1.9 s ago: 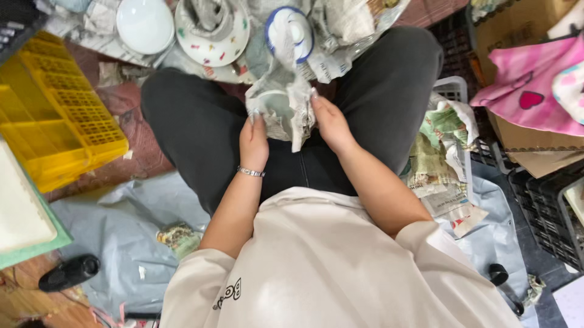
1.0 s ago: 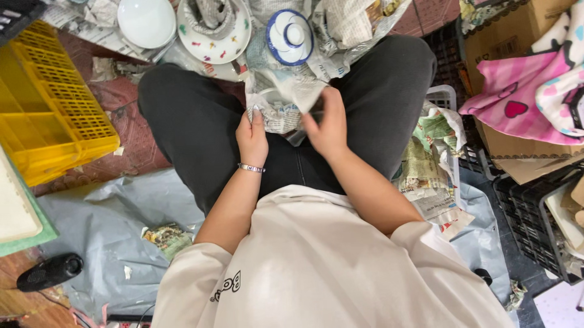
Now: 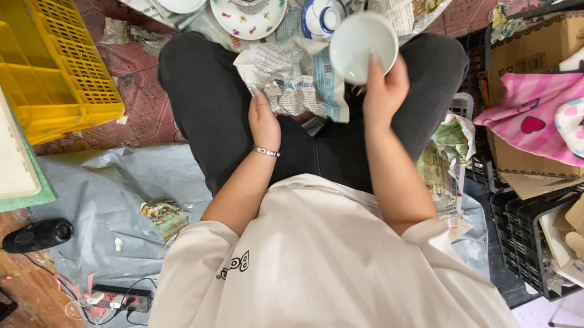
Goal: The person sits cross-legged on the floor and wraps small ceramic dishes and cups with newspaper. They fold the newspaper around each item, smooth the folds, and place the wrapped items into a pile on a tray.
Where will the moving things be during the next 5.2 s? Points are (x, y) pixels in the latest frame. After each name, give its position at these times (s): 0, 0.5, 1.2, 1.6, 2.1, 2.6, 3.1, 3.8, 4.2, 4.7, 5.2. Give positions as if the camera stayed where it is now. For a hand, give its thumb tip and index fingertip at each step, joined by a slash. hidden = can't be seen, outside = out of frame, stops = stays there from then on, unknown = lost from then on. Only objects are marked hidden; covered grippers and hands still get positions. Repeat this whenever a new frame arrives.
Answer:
small blue-and-white ceramic bowl: (363, 47) outside (326, 2) outside (324, 14) stops
newspaper sheet with light blue panels: (290, 80) (282, 64) (276, 60) (278, 61) (319, 90) (294, 112) (237, 141) (225, 114) (225, 120) (229, 124) (237, 132)
left hand: (255, 89)/(273, 85) (252, 90)/(267, 78) (258, 88)/(269, 74) (278, 93)/(272, 78) (304, 106)/(301, 88) (250, 111)/(244, 93) (205, 165)/(190, 146) (240, 130)/(221, 102) (245, 173)/(235, 141) (247, 198)/(234, 150) (237, 179)/(231, 176)
right hand: (375, 57)/(381, 46) (344, 12)/outside (317, 52)/(312, 4) (321, 50)/(321, 0) (331, 111)/(355, 66) (332, 84)/(334, 68) (271, 95)/(256, 94) (281, 140)/(258, 133) (282, 152)/(258, 138) (289, 138)/(292, 134) (291, 122)/(284, 113)

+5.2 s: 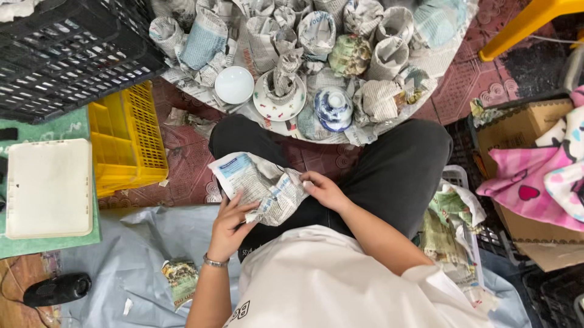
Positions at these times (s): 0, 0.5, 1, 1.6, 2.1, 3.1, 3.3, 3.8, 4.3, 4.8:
left hand: (255, 222)/(251, 219) (238, 207)/(235, 204) (239, 203)/(239, 207) (244, 213)/(242, 216) (229, 193)/(231, 188) (238, 200)/(215, 175) (272, 220)/(266, 189) (275, 199)/(262, 177) (275, 197)/(256, 175) (273, 197)/(254, 176)
right hand: (304, 186)/(299, 179) (302, 182)/(302, 184) (301, 184)/(299, 187) (300, 184)/(296, 183) (305, 173)/(299, 178) (291, 186)/(291, 189) (292, 182)/(292, 187) (298, 189)/(296, 182) (301, 178)/(302, 181) (292, 169)/(288, 161)

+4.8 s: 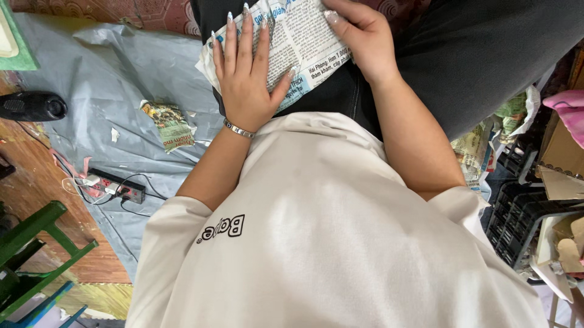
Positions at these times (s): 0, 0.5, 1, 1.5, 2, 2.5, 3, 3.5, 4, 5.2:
newspaper sheet with light blue panels: (278, 51) (282, 41) (285, 34) (304, 35) (307, 35) (309, 40) (302, 38) (248, 70) (255, 63) (266, 62)
left hand: (291, 70)/(263, 27) (288, 66)/(256, 22) (288, 55)/(241, 11) (262, 67)/(222, 27) (245, 43)/(237, 13) (251, 43)/(240, 41) (281, 89)/(267, 46) (287, 93)/(278, 59) (279, 111)/(263, 58) (293, 102)/(271, 40)
right hand: (328, 22)/(324, 2) (353, 39)/outside (323, 55)/(324, 38) (351, 26)/(354, 10) (356, 36)/(363, 12) (364, 28)/(362, 15) (378, 6)/(361, 12) (289, 114)/(273, 92) (295, 96)/(276, 92) (293, 63)/(303, 35)

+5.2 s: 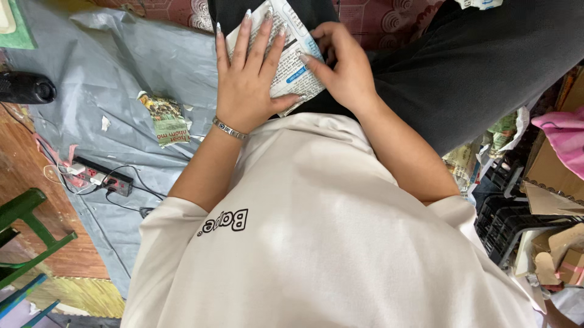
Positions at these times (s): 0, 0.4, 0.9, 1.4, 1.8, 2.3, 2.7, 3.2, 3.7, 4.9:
newspaper sheet with light blue panels: (276, 56) (281, 58) (280, 60) (296, 58) (287, 60) (298, 65) outside outside outside outside
left hand: (299, 99)/(282, 34) (294, 110)/(289, 38) (291, 116)/(291, 40) (265, 91)/(228, 54) (275, 84)/(277, 65) (289, 80)/(264, 23) (247, 1)/outside outside outside outside
right hand: (302, 59)/(314, 32) (309, 64)/(315, 61) (313, 82)/(318, 72) (329, 60)/(331, 46) (316, 72)/(320, 60) (336, 61)/(338, 36) outside outside outside outside

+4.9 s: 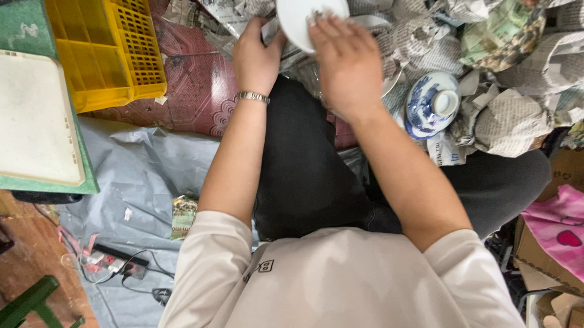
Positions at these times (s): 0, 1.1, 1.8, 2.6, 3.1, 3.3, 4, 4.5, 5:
torn newspaper wrapping with blue lettering: (406, 40) (406, 40) (396, 49) (407, 110) (423, 101) (400, 103) (388, 90) (400, 110) (395, 183)
left hand: (280, 30)/(266, 23) (388, 82)/(375, 28) (389, 64)/(382, 30) (378, 101)/(389, 91) (399, 123)/(400, 80) (401, 117)/(402, 77) (361, 95)/(369, 84) (383, 117)/(386, 106) (406, 206)/(417, 191)
right hand: (322, 42)/(315, 25) (461, 130)/(470, 120) (453, 125)/(464, 115) (411, 127)/(441, 84) (407, 129)/(437, 105) (390, 136)/(424, 104) (421, 127)/(429, 93) (401, 141)/(423, 106) (375, 185)/(376, 157)

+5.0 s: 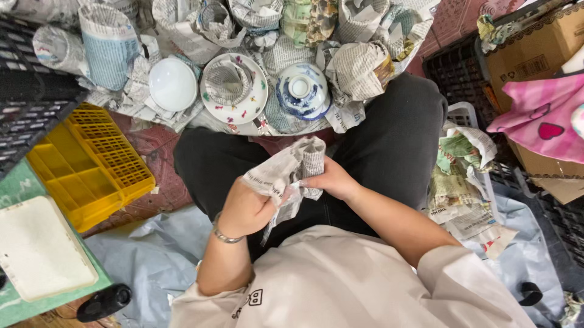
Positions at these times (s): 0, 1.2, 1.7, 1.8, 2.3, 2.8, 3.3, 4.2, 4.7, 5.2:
torn newspaper wrapping with blue lettering: (287, 175) (224, 213) (226, 200) (231, 201) (244, 207) (225, 200) (238, 187) (251, 182) (252, 193) (249, 187)
left hand: (284, 191)/(290, 174) (198, 195)/(209, 183) (206, 181)/(220, 177) (213, 178)/(226, 174) (254, 195)/(252, 184) (274, 226)/(263, 220) (275, 218)/(262, 216) (218, 193)/(226, 180) (258, 233)/(248, 202) (241, 219)/(244, 213)

